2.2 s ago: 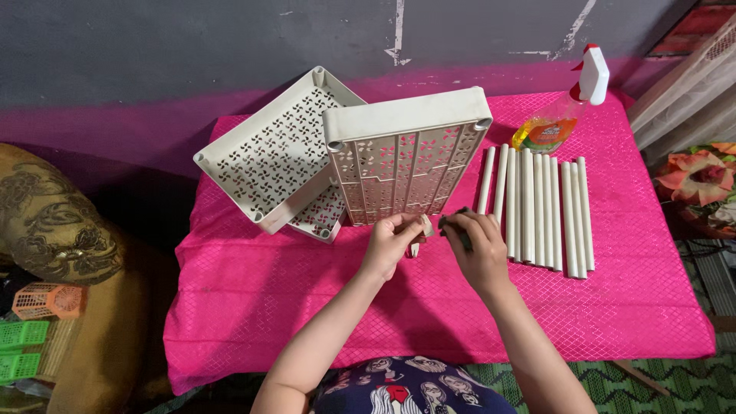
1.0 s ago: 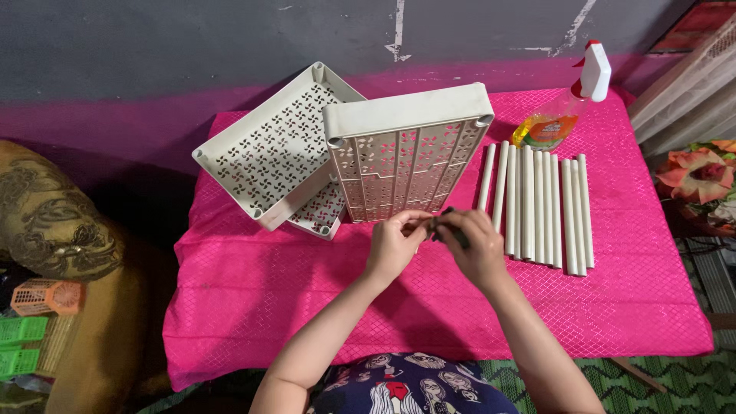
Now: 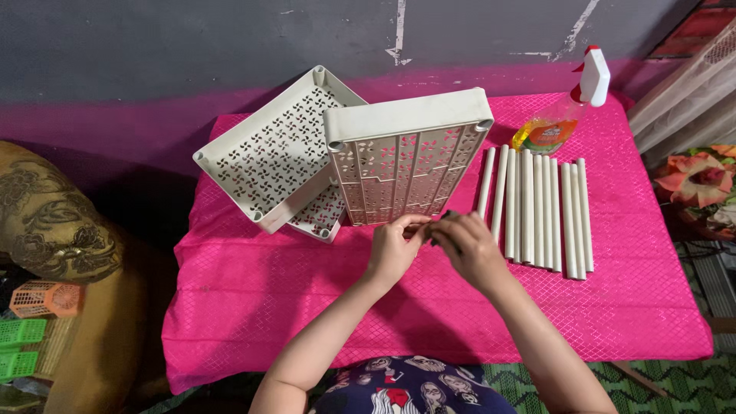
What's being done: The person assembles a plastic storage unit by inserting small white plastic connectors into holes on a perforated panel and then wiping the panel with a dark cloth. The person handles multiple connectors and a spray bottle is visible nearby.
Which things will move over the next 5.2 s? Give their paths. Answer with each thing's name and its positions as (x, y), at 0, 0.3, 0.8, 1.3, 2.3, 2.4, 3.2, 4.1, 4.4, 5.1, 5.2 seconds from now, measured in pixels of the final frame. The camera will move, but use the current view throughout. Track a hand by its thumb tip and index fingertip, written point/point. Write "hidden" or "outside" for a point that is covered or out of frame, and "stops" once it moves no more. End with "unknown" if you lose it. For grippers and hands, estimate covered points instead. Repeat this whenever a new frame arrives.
small white plastic hook connector: (424, 229) (434, 223) (429, 224) (430, 220) (432, 218) (432, 219) (438, 219) (436, 219) stops
dark cloth: (445, 229) (451, 221) (448, 226) (449, 231) (444, 237) (443, 238) (456, 226) (453, 223) (453, 223) (456, 227) (465, 227)
right hand: (437, 234)/(439, 223) (442, 230)/(441, 220) (439, 230)/(443, 221) (437, 235)/(442, 224) (434, 231)/(439, 222) (432, 235)/(436, 225) (439, 224)/(443, 210) (443, 222)/(447, 212) (446, 225)/(448, 216) (448, 222)/(455, 210) (447, 223)/(457, 213)

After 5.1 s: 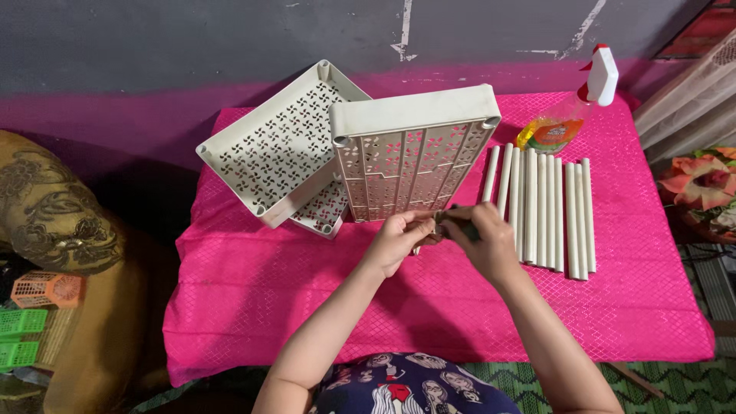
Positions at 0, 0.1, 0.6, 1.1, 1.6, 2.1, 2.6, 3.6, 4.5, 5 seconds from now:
small white plastic hook connector: (436, 224) (436, 223) (441, 231) (441, 235) (442, 241) (435, 238) (438, 228) (443, 235) (432, 219) (438, 231)
dark cloth: (459, 227) (468, 227) (462, 246) (458, 252) (458, 260) (464, 255) (455, 266) (448, 257) (457, 217) (454, 221)
left hand: (431, 222)/(437, 214) (428, 220)/(428, 210) (432, 226)/(430, 221) (433, 230)/(429, 221) (436, 237)/(432, 228) (428, 235)/(431, 236) (439, 233)/(444, 225) (433, 240)/(442, 231) (435, 222)/(433, 220) (442, 221)/(440, 220)
right hand: (451, 222)/(458, 210) (450, 223)/(460, 212) (446, 228)/(440, 225) (452, 227)/(443, 224) (449, 235)/(440, 238) (447, 239)/(444, 239) (442, 234)/(438, 242) (439, 232)/(432, 237) (440, 243)/(441, 229) (437, 246)/(445, 234)

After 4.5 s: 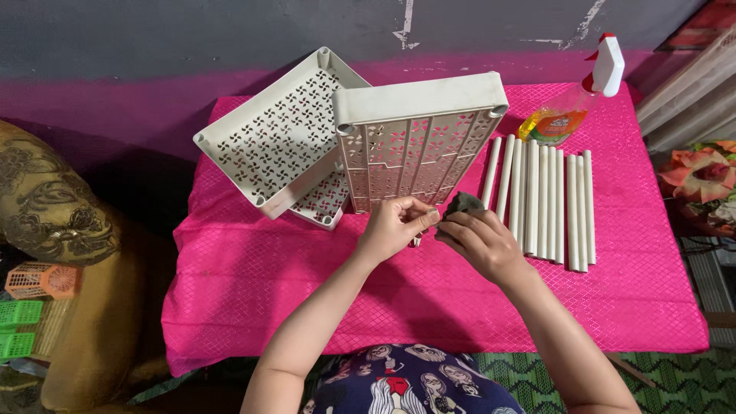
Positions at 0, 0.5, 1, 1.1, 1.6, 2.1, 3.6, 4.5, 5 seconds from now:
small white plastic hook connector: (434, 213) (441, 225) (439, 215) (440, 217) (433, 211) (427, 208) (403, 233) (434, 214) (443, 209)
dark cloth: (460, 210) (457, 214) (462, 209) (463, 208) (470, 219) (470, 205) (447, 238) (455, 259) (455, 259)
left hand: (437, 216)/(435, 214) (444, 215)/(442, 214) (440, 221)/(440, 211) (443, 221)/(443, 212) (431, 215)/(430, 207) (427, 209)/(423, 203) (405, 228)/(404, 220) (430, 218)/(420, 194) (429, 216)/(427, 194)
right hand: (443, 237)/(444, 222) (439, 240)/(448, 227) (447, 238)/(451, 224) (446, 237)/(449, 225) (466, 217)/(480, 198) (456, 229)/(447, 215) (440, 236)/(443, 226) (442, 224)/(435, 209) (451, 218)/(449, 201)

